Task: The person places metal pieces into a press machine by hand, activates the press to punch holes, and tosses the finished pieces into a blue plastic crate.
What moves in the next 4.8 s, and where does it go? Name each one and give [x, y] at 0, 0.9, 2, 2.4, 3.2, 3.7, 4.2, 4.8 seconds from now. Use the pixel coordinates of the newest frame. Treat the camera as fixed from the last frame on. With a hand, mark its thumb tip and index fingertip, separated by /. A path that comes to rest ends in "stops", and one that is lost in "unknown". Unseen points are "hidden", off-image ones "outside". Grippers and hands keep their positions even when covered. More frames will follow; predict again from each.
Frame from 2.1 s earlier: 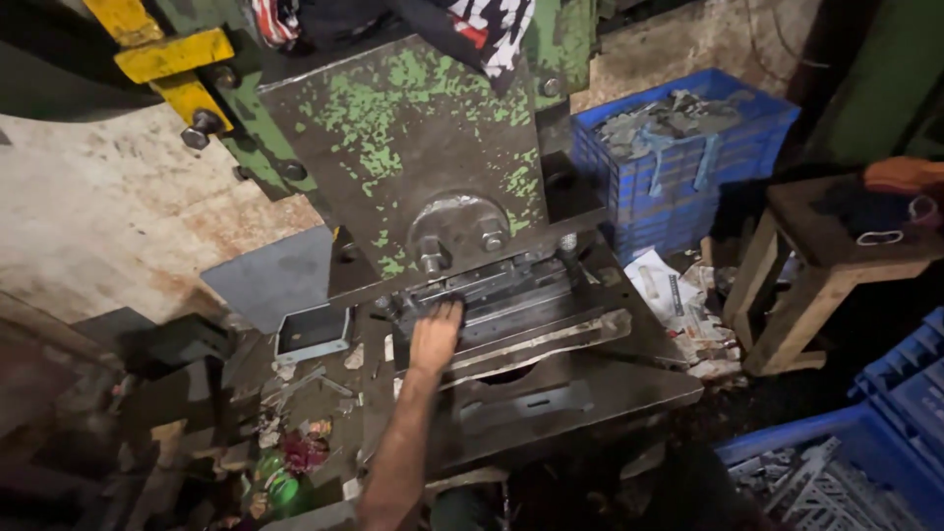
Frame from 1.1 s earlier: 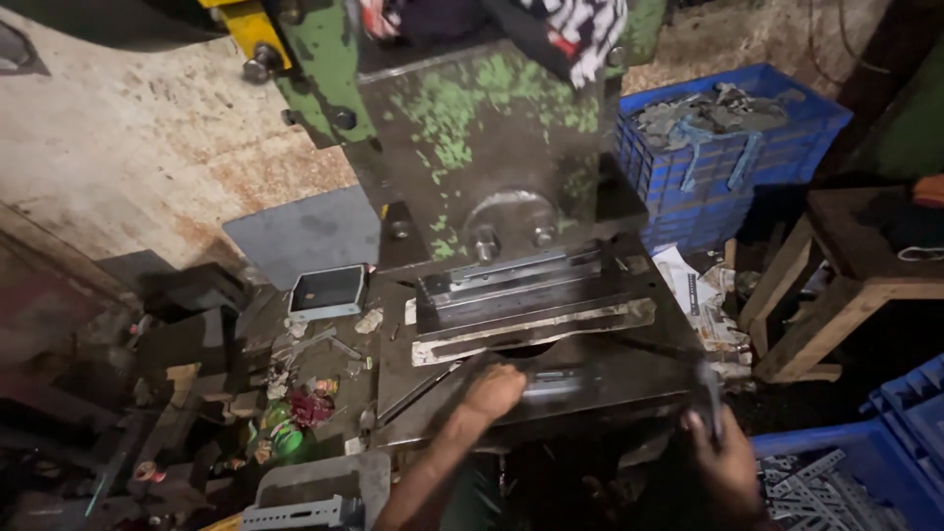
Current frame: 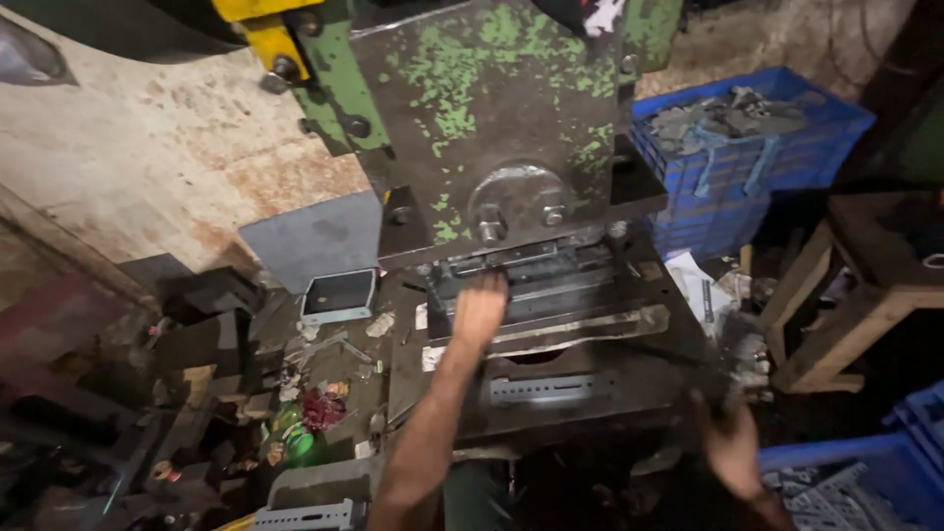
perforated metal strips: [733, 369] [664, 370] [793, 413] [787, 451] [771, 449] [554, 332] [519, 330] [830, 443]
perforated metal strip: hidden [546, 380] [514, 262] [508, 262] [513, 283] [513, 283] hidden hidden
left hand: [495, 295]/[497, 280] [524, 380]/[527, 381] [501, 278]/[502, 271] [501, 279]/[503, 273] [529, 395]/[512, 387] [523, 387]/[521, 377] [520, 381]/[516, 375] [509, 387]/[499, 375]
right hand: [690, 402]/[696, 396] [683, 410]/[694, 387] [750, 426]/[755, 404] [751, 449]/[757, 438] [730, 433]/[745, 429] [605, 341]/[603, 335] [554, 329]/[545, 312] [785, 458]/[800, 453]

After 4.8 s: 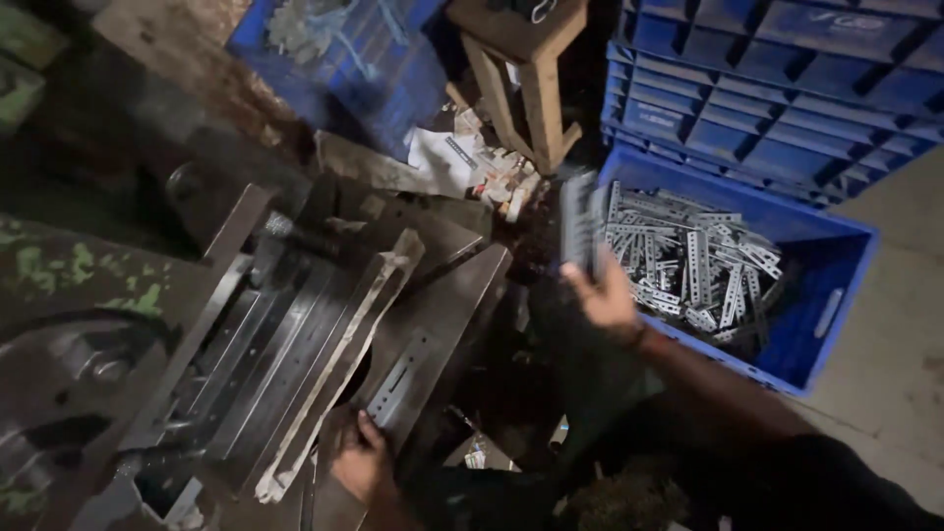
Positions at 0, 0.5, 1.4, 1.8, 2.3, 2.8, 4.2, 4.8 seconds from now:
perforated metal strips: [581, 224] [626, 191] hidden hidden hidden hidden hidden hidden
perforated metal strip: [395, 382] [392, 398] [398, 378] [384, 392] [234, 340] [215, 351] [331, 320] [558, 250]
perforated metal strip: hidden hidden hidden hidden [369, 409] [369, 409] [290, 382] [234, 324]
left hand: [362, 413]/[347, 409] [365, 416]/[352, 415] [386, 420]/[367, 409] [374, 424]/[369, 410] [247, 384]/[231, 360] [308, 353]/[274, 340] [317, 400]/[310, 386] [238, 365]/[230, 346]
right hand: [567, 264]/[573, 247] [625, 196]/[634, 198] [533, 327]/[538, 312] [523, 314]/[528, 301] [528, 318]/[528, 300] [523, 313]/[528, 299] [380, 316]/[376, 307] [558, 277]/[550, 284]

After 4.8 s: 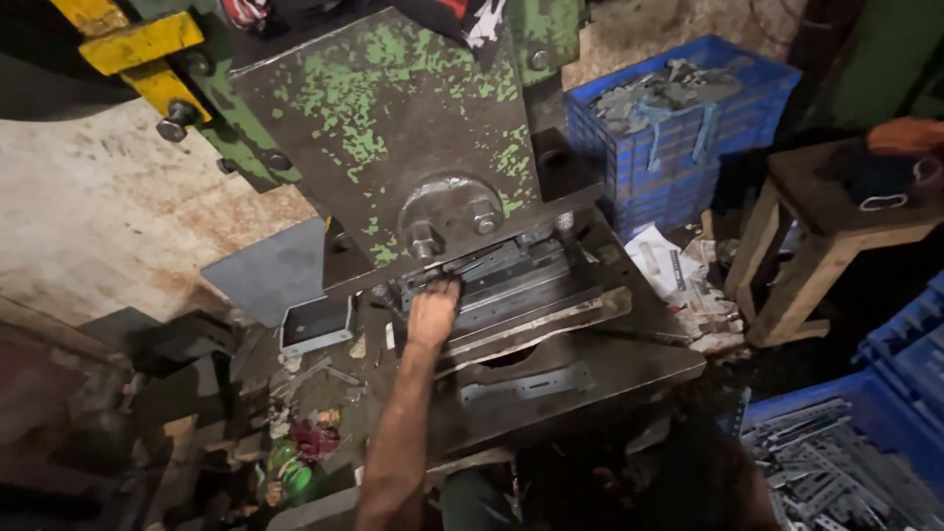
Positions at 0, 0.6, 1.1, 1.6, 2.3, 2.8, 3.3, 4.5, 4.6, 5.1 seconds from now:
perforated metal strip: [740, 416] [725, 428] [728, 425] [544, 366] [590, 312] [719, 422] [665, 397] [717, 404] [726, 435] [673, 379]
perforated metal strip: [527, 385] [527, 385] [522, 391] [519, 400] [465, 305] [460, 272] hidden hidden hidden hidden
perforated metal strip: hidden hidden hidden hidden [513, 387] [513, 387] [501, 395] [448, 273] [453, 271] [496, 269]
left hand: [450, 299]/[454, 284] [483, 297]/[468, 290] [509, 414]/[497, 383] [492, 409]/[494, 409] [450, 326]/[451, 302] [512, 325]/[497, 305] [494, 400]/[483, 398] [454, 287]/[455, 280] [462, 282]/[463, 278] [479, 390]/[471, 378]
right hand: [721, 438]/[707, 440] [703, 447]/[693, 432] [708, 418]/[702, 429] [577, 366]/[562, 346] [595, 339]/[595, 333] [719, 427]/[698, 420] [658, 397]/[642, 399] [698, 410]/[689, 400] [729, 438]/[712, 432] [656, 419]/[665, 399]

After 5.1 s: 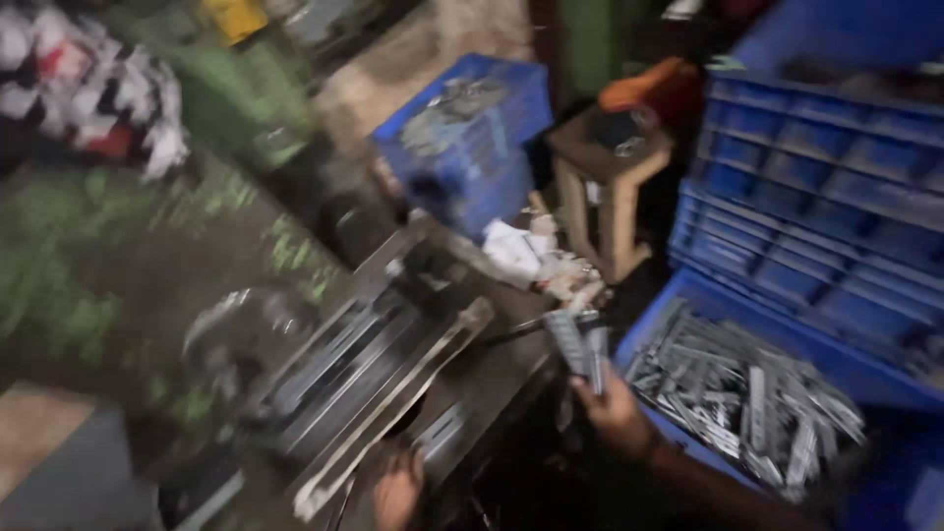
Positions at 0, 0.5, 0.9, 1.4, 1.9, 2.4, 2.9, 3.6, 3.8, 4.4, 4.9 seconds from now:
perforated metal strip: [581, 351] [429, 428] [350, 424] [579, 370] hidden hidden hidden hidden hidden hidden hidden
perforated metal strip: [325, 361] [325, 361] [278, 411] hidden hidden hidden hidden hidden hidden hidden hidden
perforated metal strip: [434, 438] [446, 452] [450, 442] [434, 446] [456, 450] [425, 475] [353, 347] [332, 365] [332, 365] [371, 376] [406, 386]
perforated metal strip: hidden hidden hidden hidden hidden hidden [443, 444] [446, 445] [447, 443] [444, 443] [377, 427]
left hand: [423, 449]/[411, 441] [427, 449]/[413, 471] [423, 453]/[415, 454] [416, 456]/[407, 462] [445, 479]/[427, 452] outside/[389, 516] [346, 389]/[340, 368] [444, 458]/[416, 419] [445, 473]/[423, 451] [432, 469]/[434, 471] [390, 448]/[384, 433]
right hand: [584, 393]/[583, 371] [462, 403]/[452, 391] [375, 391]/[362, 377] [594, 366]/[593, 342] [760, 506]/[781, 475] [583, 424]/[582, 402] [583, 447]/[581, 424] [583, 447]/[583, 421] [572, 441]/[572, 421] [423, 405]/[403, 394] [444, 397]/[440, 385]

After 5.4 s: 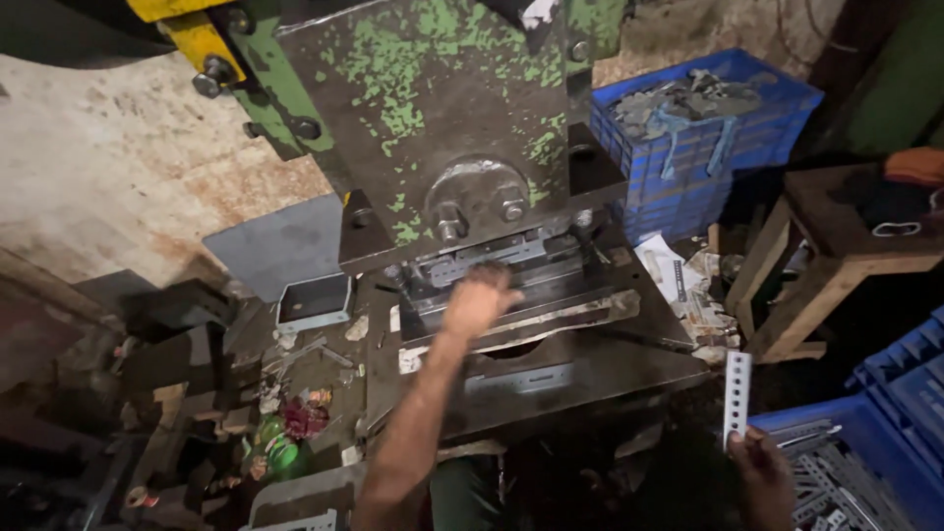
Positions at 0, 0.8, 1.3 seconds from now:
perforated metal strip: [736, 401] [535, 335] [529, 318]
perforated metal strip: [519, 381] [531, 377] [496, 346]
left hand: [517, 300]/[500, 284] [510, 382]/[508, 387] [501, 369]/[505, 362]
right hand: [732, 433]/[733, 423] [570, 342]/[559, 318] [565, 327]/[556, 308]

